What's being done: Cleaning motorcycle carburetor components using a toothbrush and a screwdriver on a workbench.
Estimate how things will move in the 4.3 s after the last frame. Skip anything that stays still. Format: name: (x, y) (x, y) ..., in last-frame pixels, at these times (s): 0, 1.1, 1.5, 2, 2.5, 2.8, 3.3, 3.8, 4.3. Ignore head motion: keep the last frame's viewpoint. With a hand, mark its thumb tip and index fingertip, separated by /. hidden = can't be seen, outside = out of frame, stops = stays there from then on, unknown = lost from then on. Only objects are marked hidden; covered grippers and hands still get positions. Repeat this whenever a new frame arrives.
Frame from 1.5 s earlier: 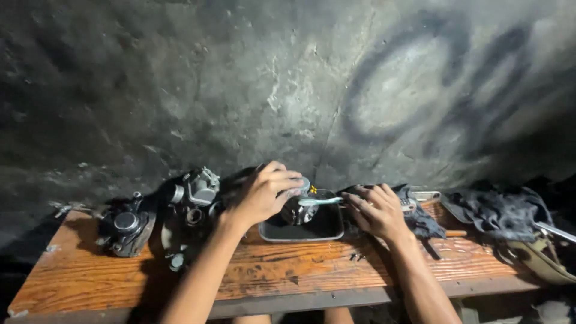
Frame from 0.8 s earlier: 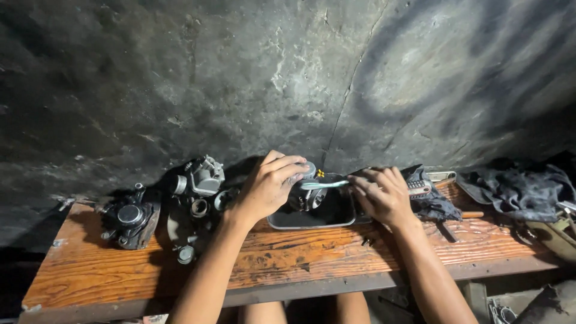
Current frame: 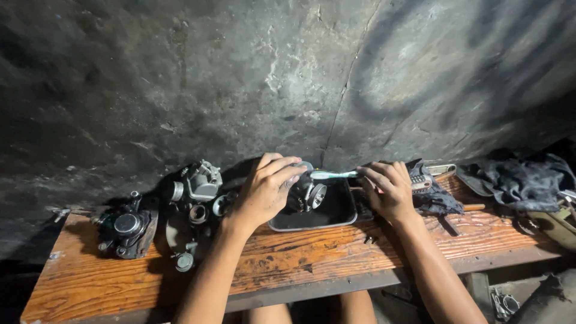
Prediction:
green and white toothbrush: (345, 175) (328, 182) (316, 181) (344, 172) (335, 178) (339, 177) (338, 181) (344, 171) (333, 174)
left hand: (297, 177)/(305, 172) (302, 175)/(305, 175) (301, 173)/(304, 173) (300, 173)/(302, 172) (299, 175)/(300, 172) (302, 176)/(306, 174) (303, 181)/(307, 177) (303, 189)/(306, 162) (303, 191)/(299, 148)
right hand: (362, 179)/(359, 169) (348, 181)/(348, 174) (329, 185)/(347, 174) (356, 174)/(363, 164) (348, 178)/(350, 171) (352, 177)/(354, 169) (347, 178)/(347, 169) (363, 177)/(360, 168) (354, 180)/(354, 171)

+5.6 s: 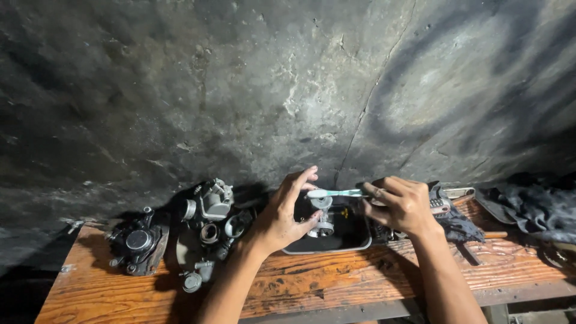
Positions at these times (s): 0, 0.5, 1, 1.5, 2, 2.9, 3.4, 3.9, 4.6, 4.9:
green and white toothbrush: (345, 193) (342, 199) (343, 200) (348, 191) (351, 184) (349, 188) (348, 183) (351, 186) (356, 183) (357, 184)
right hand: (366, 199)/(365, 192) (364, 203)/(364, 197) (367, 204)/(365, 197) (369, 197)/(369, 191) (369, 193)/(371, 186) (365, 193)/(368, 187) (362, 191)/(366, 183) (368, 191)/(373, 187) (371, 187)/(377, 184) (372, 188)/(377, 184)

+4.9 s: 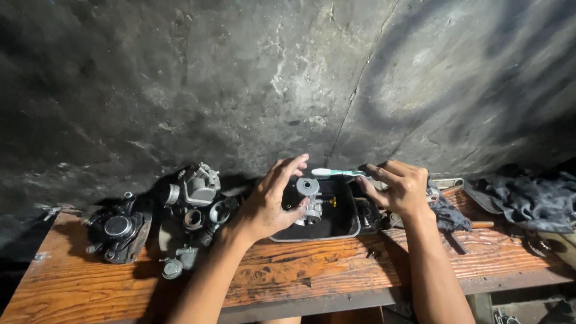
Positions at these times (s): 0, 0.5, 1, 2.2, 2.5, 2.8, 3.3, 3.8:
green and white toothbrush: (347, 173) (346, 178) (348, 179) (340, 190) (344, 185) (347, 187) (346, 185) (350, 201)
left hand: (306, 200)/(306, 156) (305, 198)/(306, 155) (304, 198)/(306, 155) (305, 196)/(308, 155) (304, 195)/(307, 159) (309, 198)/(307, 161) (312, 202)/(313, 179) (310, 195)/(307, 163)
right hand: (362, 177)/(367, 173) (359, 180)/(361, 175) (362, 182)/(366, 177) (352, 191)/(377, 192) (359, 185)/(373, 186) (360, 188)/(378, 189) (361, 185)/(375, 182) (362, 198)/(380, 189)

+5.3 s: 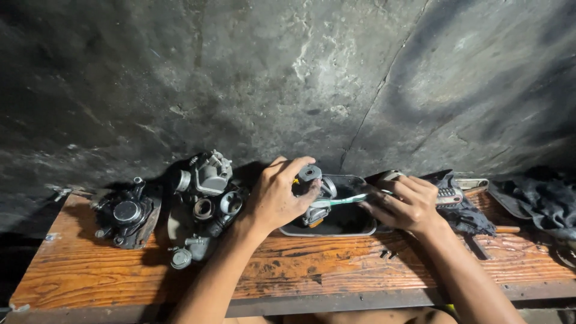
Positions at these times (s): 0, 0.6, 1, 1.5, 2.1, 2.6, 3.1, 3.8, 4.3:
green and white toothbrush: (347, 200) (347, 196) (349, 193) (366, 197) (354, 194) (348, 194) (342, 202) (358, 188) (358, 188)
silver carburetor with yellow lever: (314, 196) (311, 197) (313, 196) (305, 195) (305, 193) (306, 194) (301, 194) stops
left hand: (317, 183)/(314, 160) (311, 183)/(310, 168) (314, 184)/(316, 166) (309, 181)/(296, 163) (309, 181)/(296, 164) (301, 158)/(304, 158) (289, 181)/(282, 145) (182, 299)/(163, 284) (183, 295)/(162, 289)
right hand: (371, 200)/(375, 195) (368, 197)/(372, 190) (369, 196)/(373, 190) (387, 198)/(407, 195) (378, 188)/(387, 190) (377, 188)/(389, 191) (359, 199)/(375, 200) (251, 241)/(266, 219) (246, 234)/(253, 220)

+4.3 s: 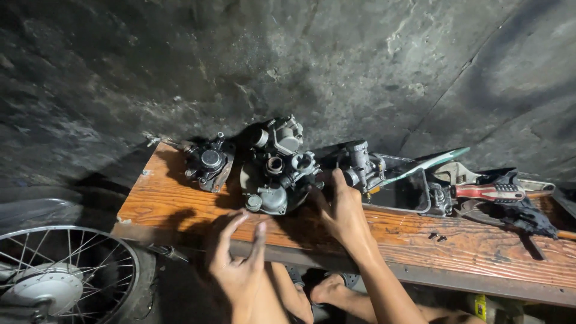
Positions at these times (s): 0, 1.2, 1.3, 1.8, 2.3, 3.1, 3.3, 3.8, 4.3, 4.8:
carburetor body with red float: (301, 170) (342, 193) (347, 205) (350, 229) (353, 228) (350, 228) (342, 228) (339, 243) (347, 235) (351, 234)
gray float bowl cover: (269, 200) (269, 200) (269, 200) (269, 200) (269, 200) (269, 200) (269, 200) (265, 198) (279, 192) (372, 207)
left hand: (260, 226)/(247, 217) (336, 243)/(296, 193) (348, 253)/(308, 193) (357, 258)/(330, 199) (365, 248)/(344, 208) (354, 251)/(339, 213) (360, 247)/(337, 221) (359, 254)/(333, 228) (356, 253)/(325, 215) (363, 255)/(341, 219)
right hand: (312, 190)/(319, 179) (362, 203)/(360, 198) (370, 228)/(358, 218) (368, 249)/(358, 244) (372, 247)/(362, 229) (406, 227)/(401, 211) (320, 213)/(324, 209) (284, 200)/(274, 203) (298, 213)/(280, 179) (400, 231)/(372, 187)

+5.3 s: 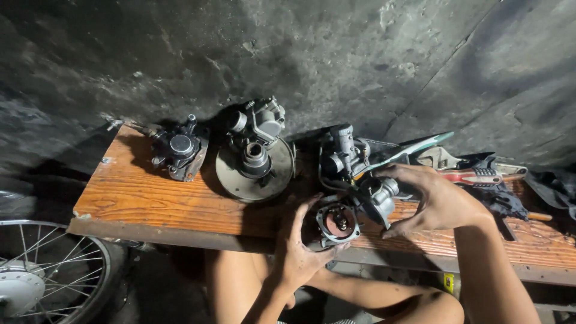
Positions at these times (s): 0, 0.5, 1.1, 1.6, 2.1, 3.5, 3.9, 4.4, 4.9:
carburetor body with red float: (335, 223) (323, 227) (320, 226) (319, 228) (320, 230) (332, 233) (334, 229) (325, 225) (324, 224)
gray float bowl cover: (377, 197) (344, 225) (340, 229) (340, 229) (339, 228) (352, 239) (353, 236) (339, 229) (339, 228)
left hand: (346, 247)/(315, 199) (353, 244)/(319, 196) (349, 249)/(313, 196) (342, 249)/(316, 213) (342, 253)/(306, 214) (347, 254)/(328, 214) (345, 249)/(327, 215) (344, 252)/(314, 211) (343, 251)/(311, 204)
right hand: (391, 239)/(375, 177) (352, 242)/(357, 219) (364, 232)/(334, 220) (355, 246)/(328, 224) (362, 243)/(344, 225) (375, 247)/(348, 219) (304, 194)/(296, 183) (282, 177)/(283, 167) (308, 198)/(289, 182)

